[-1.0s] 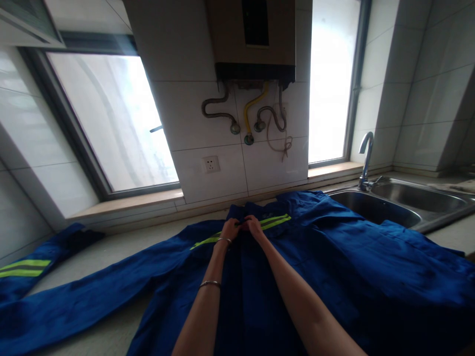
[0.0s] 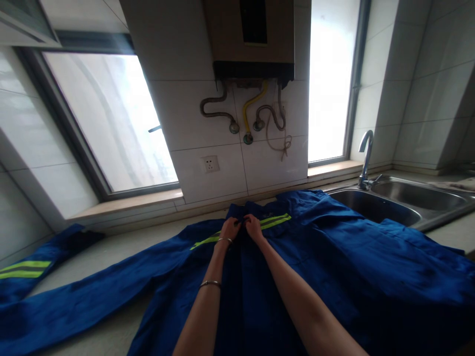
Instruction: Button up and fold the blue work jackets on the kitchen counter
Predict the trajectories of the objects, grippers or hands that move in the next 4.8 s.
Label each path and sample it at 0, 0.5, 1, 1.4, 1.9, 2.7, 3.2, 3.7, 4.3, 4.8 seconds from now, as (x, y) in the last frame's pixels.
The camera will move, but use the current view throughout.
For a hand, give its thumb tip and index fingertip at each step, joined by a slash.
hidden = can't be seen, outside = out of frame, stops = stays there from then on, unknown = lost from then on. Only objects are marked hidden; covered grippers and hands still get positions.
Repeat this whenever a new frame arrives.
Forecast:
blue work jacket with yellow reflective stripes: (243, 285) (240, 281) (241, 288) (243, 292) (244, 297) (243, 295) (242, 300) (243, 300) (244, 300) (244, 305)
left hand: (239, 223)/(239, 221) (236, 230)/(231, 223) (234, 246)/(229, 235) (232, 247)/(229, 237) (199, 264)/(210, 253) (205, 263)/(214, 255) (203, 267)/(212, 253) (209, 263)/(214, 256) (204, 269)/(213, 255) (223, 258)/(220, 244)
right hand: (250, 223)/(243, 218) (240, 229)/(242, 222) (244, 229)/(241, 225) (247, 242)/(247, 231) (283, 243)/(279, 244) (283, 238)/(282, 242) (286, 238)/(284, 240) (288, 240)/(283, 241) (290, 241)/(281, 237) (278, 247)/(275, 231)

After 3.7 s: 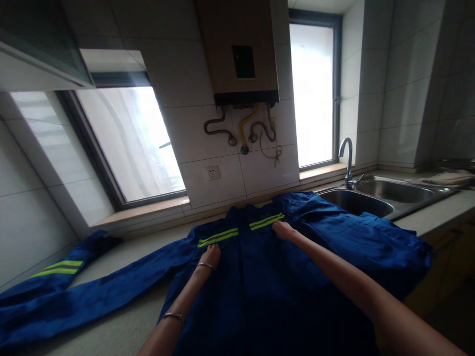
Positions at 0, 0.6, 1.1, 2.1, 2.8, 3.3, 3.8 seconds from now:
blue work jacket with yellow reflective stripes: (244, 279) (244, 279) (245, 281) (241, 265) (242, 267) (246, 277) (246, 280)
left hand: (215, 252)/(219, 247) (212, 257)/(218, 246) (227, 248)/(224, 238) (222, 235)/(221, 230) (216, 255)/(223, 250) (242, 332)/(251, 317) (259, 352)/(272, 342)
right hand: (279, 231)/(275, 232) (280, 232)/(274, 229) (270, 235)/(268, 224) (261, 225)/(261, 220) (263, 236)/(256, 231) outside outside

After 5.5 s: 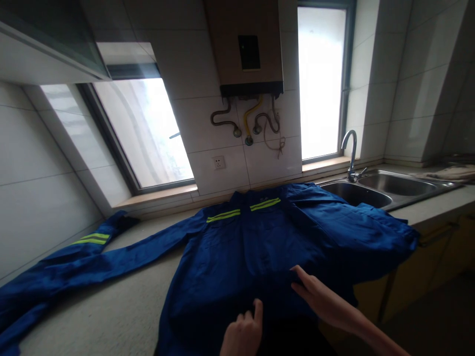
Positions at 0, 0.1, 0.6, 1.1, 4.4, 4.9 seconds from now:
left hand: (241, 321)/(252, 309) (238, 320)/(248, 313) (256, 320)/(264, 330) (257, 308)/(262, 310) unknown
right hand: (294, 283)/(289, 272) (294, 283)/(292, 274) (280, 282)/(270, 282) (274, 296)/(265, 297) unknown

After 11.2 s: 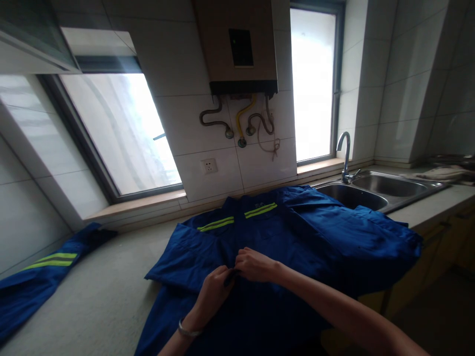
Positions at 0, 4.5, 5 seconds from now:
right hand: (238, 274)/(239, 274) (274, 257)/(277, 256) (239, 280)/(234, 274)

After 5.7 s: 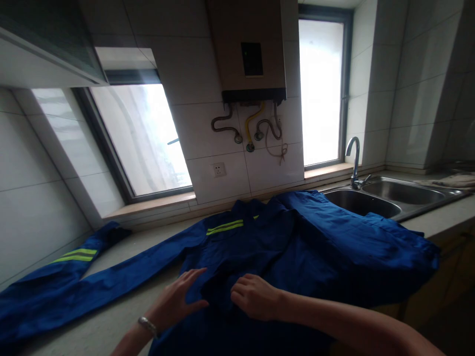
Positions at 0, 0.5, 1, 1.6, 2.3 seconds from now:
left hand: (201, 296)/(205, 268) (237, 270)/(244, 266) (249, 281)/(258, 276) (253, 287)/(259, 281) (255, 293)/(262, 292)
right hand: (238, 303)/(237, 303) (265, 304)/(251, 298) (274, 295)/(263, 288) (275, 297)/(265, 301) (284, 297)/(268, 297)

